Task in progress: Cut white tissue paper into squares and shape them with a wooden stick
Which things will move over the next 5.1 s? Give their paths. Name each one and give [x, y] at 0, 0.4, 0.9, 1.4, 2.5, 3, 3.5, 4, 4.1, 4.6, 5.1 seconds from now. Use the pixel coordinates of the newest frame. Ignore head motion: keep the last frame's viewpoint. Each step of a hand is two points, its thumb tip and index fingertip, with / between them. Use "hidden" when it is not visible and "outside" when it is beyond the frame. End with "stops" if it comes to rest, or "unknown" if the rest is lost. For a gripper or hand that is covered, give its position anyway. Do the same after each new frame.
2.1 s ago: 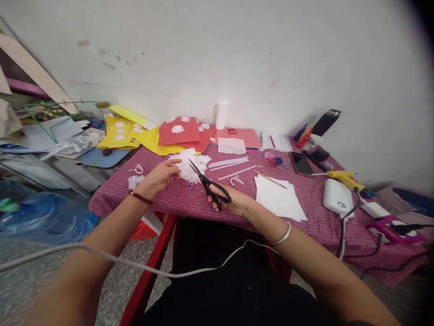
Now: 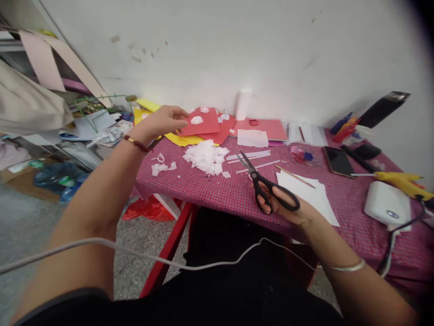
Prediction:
black-handled scissors: [261, 181] [272, 180] [271, 181] [327, 168] [386, 164] [353, 167] [320, 171] [309, 173] [306, 176] [301, 179] [303, 210]
white tissue paper sheet: [253, 139] [253, 139] [253, 139] [253, 139] [253, 139] [253, 139] [248, 146] [243, 156] [241, 161] [245, 181] [241, 176]
curved white paper scrap: [256, 175] [256, 175] [256, 175] [262, 173] [170, 159] hidden hidden hidden hidden hidden hidden
left hand: [184, 131]/[189, 121] [208, 172]/[211, 170] [222, 166]/[229, 159] [257, 170]/[253, 169] [191, 142]/[189, 142] [251, 143]/[247, 145] unknown
right hand: [273, 188]/[258, 189] [282, 187]/[268, 186] [282, 188]/[269, 188] [345, 175]/[321, 173] [415, 181]/[372, 173] [372, 177]/[349, 174] [338, 174]/[315, 168] [329, 180]/[309, 178] [322, 181]/[300, 178] [307, 185]/[292, 183] [301, 222]/[301, 206]

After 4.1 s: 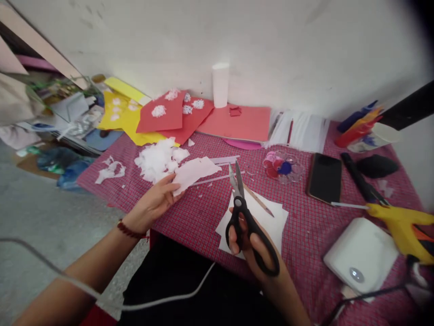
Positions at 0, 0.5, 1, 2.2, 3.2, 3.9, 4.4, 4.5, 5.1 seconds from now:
black-handled scissors: [242, 213] [231, 220] [233, 250] [227, 207] [227, 207] [227, 207] [227, 207] [227, 207] [240, 211]
white tissue paper sheet: [195, 172] [196, 193] [187, 191] [183, 215] [187, 214] [189, 213] [197, 212] [198, 217] [141, 170]
left hand: [180, 186]/[178, 173] [173, 204]/[189, 195] [171, 196]/[181, 191] [162, 219]/[166, 218] [171, 204]/[161, 210] [168, 204]/[174, 194] [180, 221]/[194, 201] [181, 222]/[188, 216] [143, 182]/[147, 171]
right hand: [247, 233]/[232, 217] [218, 240]/[220, 222] [219, 270]/[232, 246] [198, 235]/[190, 230] [207, 214]/[208, 221] [207, 212]/[207, 209] [198, 215]/[196, 215] [195, 217]/[195, 216] [242, 236]/[246, 216]

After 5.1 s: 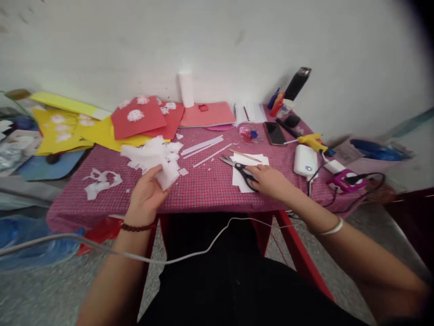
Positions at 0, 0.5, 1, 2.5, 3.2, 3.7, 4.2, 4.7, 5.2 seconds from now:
black-handled scissors: [241, 169] [244, 165] [205, 201] [214, 202] [212, 199] [213, 197] [217, 195] [210, 208] [207, 212]
white tissue paper sheet: [153, 163] [157, 166] [143, 160] [159, 165] [161, 170] [179, 178] [182, 182] [160, 185] [157, 183]
left hand: [165, 167]/[163, 157] [170, 170]/[162, 156] [154, 163]/[150, 170] [183, 175]/[174, 160] [184, 177]/[168, 152] [198, 191]/[191, 163] [193, 187]/[194, 177] [140, 159]/[148, 155] [136, 162]/[145, 158]
right hand: [251, 182]/[246, 171] [248, 176]/[245, 162] [219, 213]/[202, 210] [230, 215]/[215, 212] [230, 210]/[209, 210] [231, 207]/[211, 208] [236, 206]/[214, 205] [234, 223]/[204, 216] [229, 229]/[200, 221]

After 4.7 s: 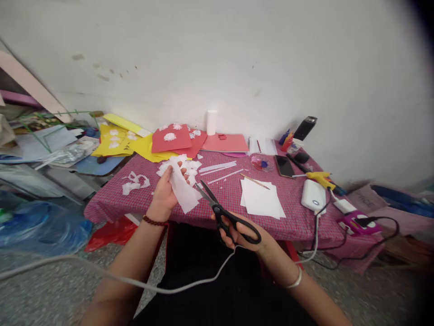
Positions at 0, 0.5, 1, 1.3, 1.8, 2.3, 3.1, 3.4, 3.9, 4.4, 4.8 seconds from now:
black-handled scissors: [222, 213] [219, 215] [219, 217] [219, 217] [217, 215] [218, 211] [229, 205] stops
white tissue paper sheet: [183, 188] [181, 187] [176, 186] [172, 185] [187, 189] [191, 191] [207, 188] [206, 190] [208, 190] [210, 190] [209, 196]
left hand: [174, 166]/[180, 164] [170, 167]/[178, 165] [166, 162]/[172, 163] [162, 162]/[168, 162] [178, 171]/[186, 167] [180, 171]/[189, 167] [207, 183]/[203, 174] [206, 182]/[200, 173] [203, 177]/[201, 175] [204, 179]/[202, 178] [209, 182]/[206, 179]
right hand: [241, 226]/[215, 220] [236, 230]/[212, 223] [238, 232]/[212, 224] [239, 234]/[212, 225] [233, 229]/[211, 221] [235, 226]/[213, 222] [240, 212]/[224, 211] [240, 215]/[223, 214] [242, 216]/[223, 214] [240, 214]/[226, 215] [241, 214]/[220, 215]

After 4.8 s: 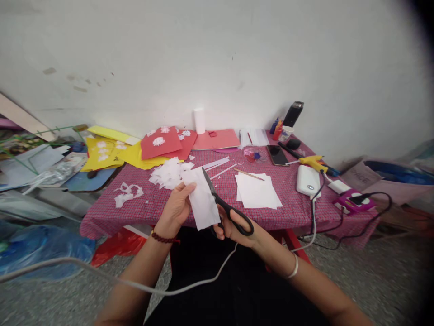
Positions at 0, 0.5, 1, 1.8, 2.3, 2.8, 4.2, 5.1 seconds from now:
black-handled scissors: [222, 205] [229, 199] [224, 195] [243, 201] [248, 203] [248, 204] [245, 194] [245, 194]
white tissue paper sheet: [201, 197] [213, 199] [180, 188] [199, 196] [212, 197] [206, 195] [204, 184] [213, 213]
left hand: [199, 184]/[196, 181] [210, 192]/[208, 187] [181, 187]/[179, 178] [204, 195]/[210, 193] [210, 193]/[214, 187] [217, 210]/[214, 201] [188, 176]/[194, 172] [192, 207]/[190, 204]
right hand: [234, 211]/[214, 215] [233, 206]/[225, 216] [235, 203]/[219, 202] [249, 210]/[241, 212] [255, 210]/[247, 212] [254, 212]/[248, 216] [218, 198]/[212, 194] [233, 207]/[230, 207]

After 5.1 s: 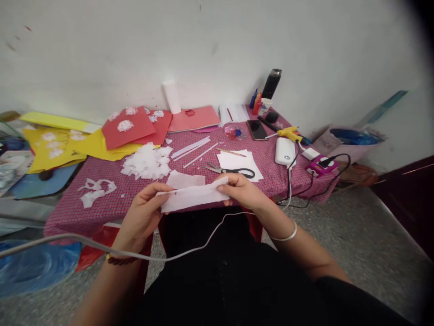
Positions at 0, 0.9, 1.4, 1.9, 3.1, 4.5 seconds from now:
white tissue paper sheet: [195, 197] [196, 191] [194, 191] [198, 196] [191, 195] [175, 190]
left hand: [171, 194]/[168, 191] [175, 202]/[170, 176] [153, 189]/[166, 188] [182, 201]/[178, 181] [168, 197]/[165, 196] [180, 188]/[180, 183]
right hand: [215, 187]/[212, 187] [220, 183]/[221, 184] [218, 183]/[217, 185] [217, 178]/[219, 183] [219, 185]/[217, 188] [194, 190]/[191, 189]

